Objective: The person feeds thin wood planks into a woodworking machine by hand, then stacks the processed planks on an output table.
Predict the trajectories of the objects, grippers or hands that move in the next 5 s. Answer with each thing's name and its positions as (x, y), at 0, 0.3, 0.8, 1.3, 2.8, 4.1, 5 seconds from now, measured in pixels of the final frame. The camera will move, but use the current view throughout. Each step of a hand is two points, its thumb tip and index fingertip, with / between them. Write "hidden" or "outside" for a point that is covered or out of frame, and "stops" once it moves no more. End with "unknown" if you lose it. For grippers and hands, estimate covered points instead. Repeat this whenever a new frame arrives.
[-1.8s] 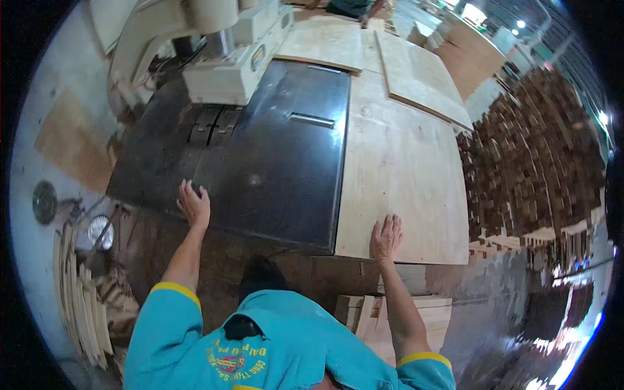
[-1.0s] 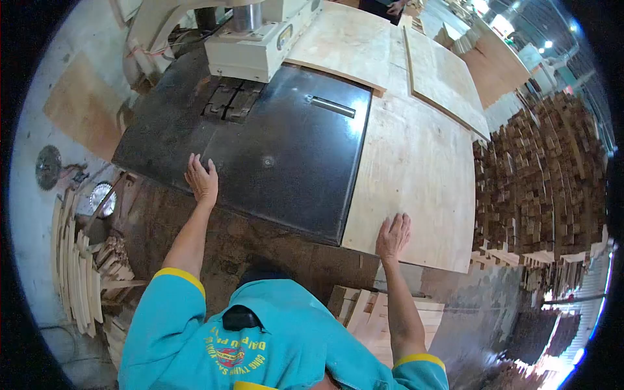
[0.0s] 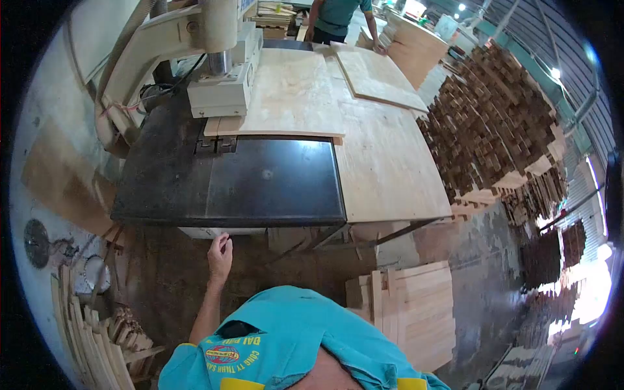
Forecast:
large plywood panel: (285, 94) (285, 94) (285, 94) (285, 94) (277, 221) (328, 195) (404, 153)
narrow wood strip: hidden hidden hidden (205, 167) (185, 230) (135, 192) (135, 192)
left hand: (231, 237)/(227, 232) (243, 242)/(242, 235) (234, 259)/(235, 252) (217, 228)/(212, 217) (187, 319)/(184, 314) (236, 265)/(233, 240) (318, 222)/(320, 202)
right hand: (341, 311)/(338, 311) (341, 278)/(334, 284) outside (357, 234)/(358, 220) (366, 280)/(357, 281) (384, 280)/(376, 278) (383, 234)/(388, 226)

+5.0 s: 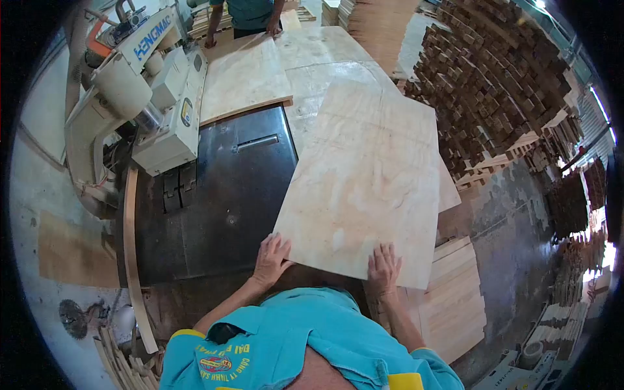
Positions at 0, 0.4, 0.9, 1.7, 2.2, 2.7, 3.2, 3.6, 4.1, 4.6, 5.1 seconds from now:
large plywood panel: (366, 177) (373, 133) (364, 79) (217, 63) stops
large plywood panel: (242, 76) (242, 76) (242, 76) (242, 76) (242, 76) (251, 188) (241, 229) (242, 269) (253, 307) (285, 280) (313, 197)
left hand: (291, 262)/(288, 242) (275, 214)/(266, 199) (272, 224)/(267, 211) (270, 226)/(267, 218) (226, 280)/(220, 274) (216, 311)/(197, 294) (226, 331)/(210, 314) (234, 356)/(220, 340) (233, 362)/(225, 348) (249, 325)/(246, 308) (279, 258)/(269, 235)
right hand: (371, 258)/(377, 247) (380, 199)/(391, 189) (379, 117)/(385, 112) (355, 160)/(357, 156) (364, 229)/(369, 222) (350, 246)/(354, 240) (338, 259)/(339, 256) (342, 289)/(337, 286) (359, 325)/(353, 321) (383, 299)/(376, 296) (314, 261)/(318, 234)

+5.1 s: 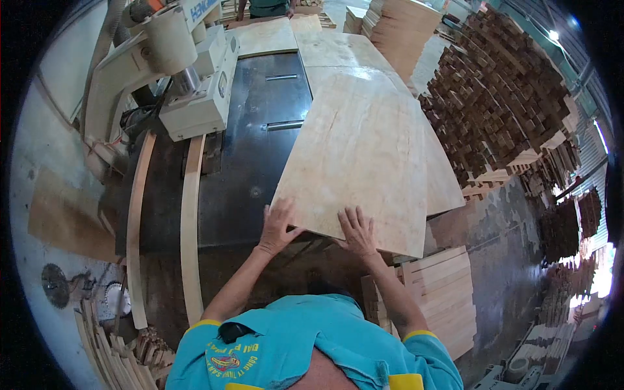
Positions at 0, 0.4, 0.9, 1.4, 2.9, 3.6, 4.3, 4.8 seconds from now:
large plywood panel: (263, 37) (263, 37) (263, 37) (263, 37) (263, 37) (263, 37) (266, 156) (264, 201)
large plywood panel: (363, 161) (369, 96) (337, 71) stops
narrow wood strip: (189, 226) (189, 226) (189, 226) (189, 240) (130, 208) (124, 222) stops
left hand: (303, 232)/(297, 208) (286, 211)/(276, 195) (233, 248)/(210, 235) (205, 328)/(192, 320) (127, 259)/(120, 256) (170, 264)/(158, 261) (233, 275)/(216, 259) (231, 304)/(213, 284)
right hand: (334, 239)/(342, 212) (361, 168)/(364, 146) (334, 186)/(339, 171) (340, 207)/(344, 195) (343, 205)/(351, 194) (355, 200)/(361, 190) (357, 214)/(353, 213) (350, 239)/(347, 247)

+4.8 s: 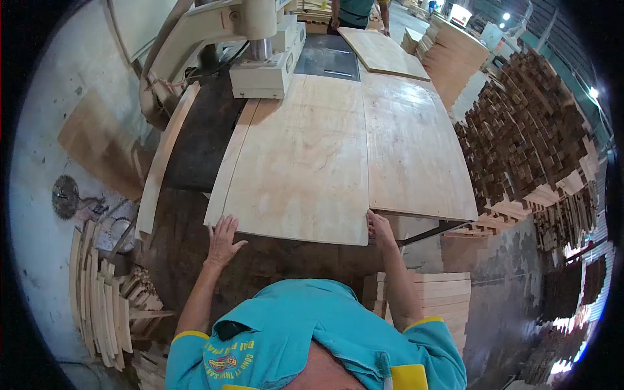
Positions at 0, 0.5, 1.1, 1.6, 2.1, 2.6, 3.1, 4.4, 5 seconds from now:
large plywood panel: (304, 161) (303, 184) (326, 215) (381, 179) (403, 123) (398, 77) stops
narrow wood strip: (230, 161) (230, 161) (230, 161) (230, 161) (230, 161) (230, 161) (230, 161) (182, 163) (171, 147)
left hand: (245, 243)/(235, 219) (239, 276)/(235, 252) (245, 311)/(247, 289) (312, 247)/(315, 223) (323, 173)/(317, 159) (321, 171)/(316, 159) (260, 184)/(242, 167) (187, 234)/(181, 236) (165, 181)/(153, 177)
right hand: (371, 210)/(366, 217) (363, 236)/(356, 240) (377, 294)/(372, 294) (377, 249)/(395, 235) (382, 184)/(389, 161) (379, 123)/(388, 114) (376, 185)/(382, 176) (379, 179)/(386, 173) (377, 180)/(386, 173)

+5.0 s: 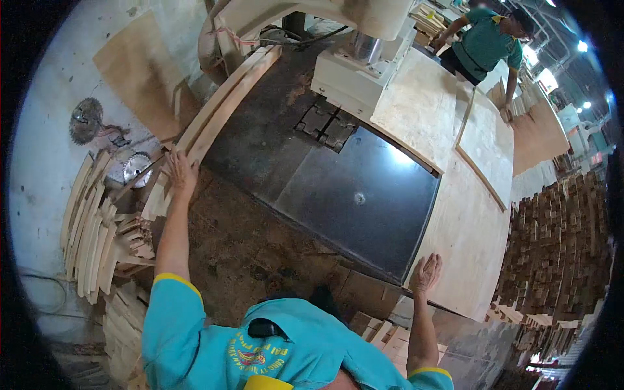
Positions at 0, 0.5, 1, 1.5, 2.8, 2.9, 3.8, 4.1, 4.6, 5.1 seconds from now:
large plywood panel: (417, 107) (417, 107) (417, 107) (417, 107) (383, 300) (382, 311) (439, 298) (487, 268) (500, 194) (503, 162)
narrow wood strip: (213, 129) (214, 111) (206, 117) stops
left hand: (194, 161)/(181, 152) (188, 160)/(175, 147) (263, 187)/(261, 177) (299, 218)/(294, 202) (260, 311)/(265, 286) (257, 320)/(264, 296) (305, 306)/(325, 286) (377, 283)/(394, 261) (388, 245)/(389, 226) (389, 244)/(387, 226)
right hand: (423, 259)/(435, 254) (426, 259)/(436, 254) (429, 260)/(436, 254) (430, 264)/(436, 258) (386, 321)/(378, 318) (383, 329)/(375, 327) (403, 343)/(399, 339) (392, 310)/(411, 295) (456, 238)/(465, 225) (442, 217)/(452, 210)

